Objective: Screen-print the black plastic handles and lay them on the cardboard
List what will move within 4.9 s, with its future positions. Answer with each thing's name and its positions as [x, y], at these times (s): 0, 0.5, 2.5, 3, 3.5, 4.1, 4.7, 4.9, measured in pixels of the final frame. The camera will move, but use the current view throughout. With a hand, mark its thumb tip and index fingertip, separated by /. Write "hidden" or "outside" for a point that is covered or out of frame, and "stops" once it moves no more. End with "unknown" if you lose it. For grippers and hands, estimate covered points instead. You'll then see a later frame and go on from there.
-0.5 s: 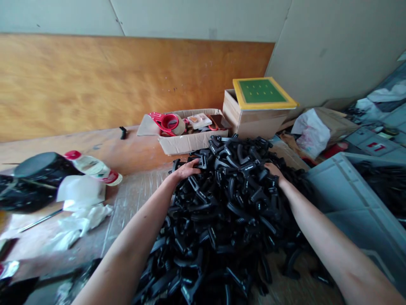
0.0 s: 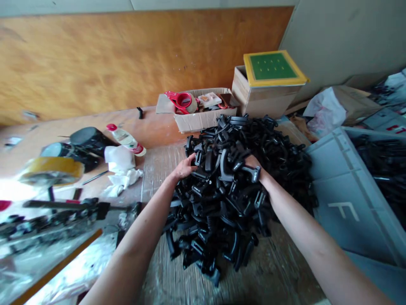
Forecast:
bunch of black plastic handles: [219, 191] [202, 218] hidden hidden [196, 232] stops
left hand: [196, 169]/[201, 159] [180, 206]/[185, 190] unknown

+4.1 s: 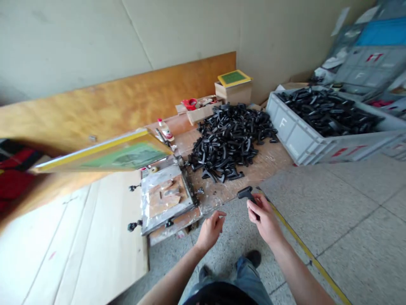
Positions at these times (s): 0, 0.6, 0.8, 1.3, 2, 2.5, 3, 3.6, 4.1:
yellow-edged printing screen frame: [114, 156] [114, 156] [114, 156] [121, 159] [158, 188] [158, 188] [125, 162] [125, 151] [125, 151]
small ink squeegee: hidden hidden hidden [127, 151] [135, 185] [134, 190] [120, 153] stops
black plastic handle: [249, 197] [162, 191] [164, 189] [167, 187] [167, 187] [167, 187] [167, 187] [122, 220] [117, 228]
black plastic handle: hidden hidden hidden hidden hidden hidden hidden [201, 172] [163, 190]
left hand: [224, 217]/[227, 218] [144, 231]/[150, 230] [135, 214]/[141, 214] [69, 179]/[96, 176] [139, 209]/[142, 207] [137, 208]/[140, 206] [79, 178]/[96, 173] [127, 219]/[132, 226] [102, 185]/[115, 188]
right hand: [249, 203]/[250, 202] [164, 193]/[160, 194] [162, 189]/[161, 191] [182, 166]/[180, 167] [160, 185]/[159, 188] [158, 193]/[156, 195] [171, 161]/[175, 162] [201, 175]/[201, 171] [166, 188]/[162, 190]

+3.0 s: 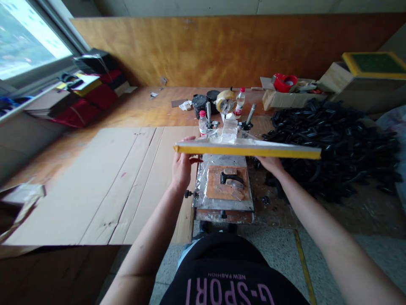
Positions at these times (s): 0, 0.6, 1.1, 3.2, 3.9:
yellow-edged printing screen frame: [238, 147] [237, 129] [237, 129] [234, 168] [228, 178]
small ink squeegee: [230, 130] [230, 130] [230, 130] [230, 130] [234, 182]
black plastic handle: [231, 178] [179, 184] [177, 190] stops
black plastic handle: hidden [274, 181] [228, 179] hidden hidden
left hand: [186, 142]/[193, 140] [186, 188]/[186, 194] [187, 152]/[191, 156] [189, 159]/[200, 160] [203, 184]/[200, 179]
right hand: [252, 154]/[254, 156] [272, 184]/[273, 180] [231, 179]/[226, 178] [267, 158]/[267, 149] [236, 182]/[232, 186]

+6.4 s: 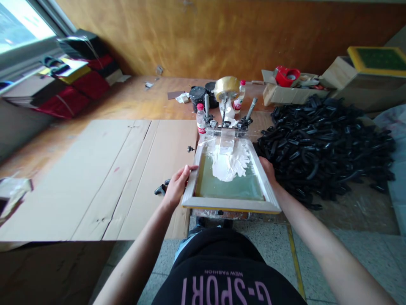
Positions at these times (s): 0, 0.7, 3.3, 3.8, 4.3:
small ink squeegee: [226, 141] [230, 180] [228, 143] [225, 178] [228, 173]
left hand: [191, 168]/[198, 168] [199, 183]/[196, 175] [191, 167]/[196, 165] [200, 181]/[196, 173] [199, 180]/[196, 173]
right hand: [251, 164]/[249, 164] [232, 180]/[228, 184] [254, 157]/[251, 154] [229, 176]/[226, 178] [225, 175]/[222, 172]

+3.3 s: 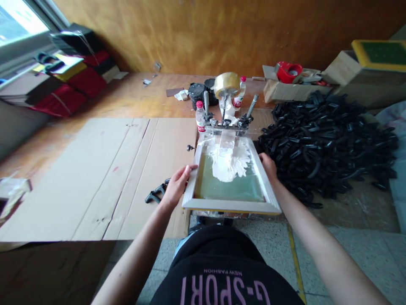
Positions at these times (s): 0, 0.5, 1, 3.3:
small ink squeegee: [228, 141] [225, 177] [228, 173] [229, 138]
left hand: [191, 167]/[196, 165] [200, 180]/[196, 173] [199, 179]/[196, 172] [188, 164]/[195, 160]
right hand: [255, 156]/[252, 152] [229, 176]/[226, 178] [225, 175]/[222, 171] [256, 158]/[249, 153]

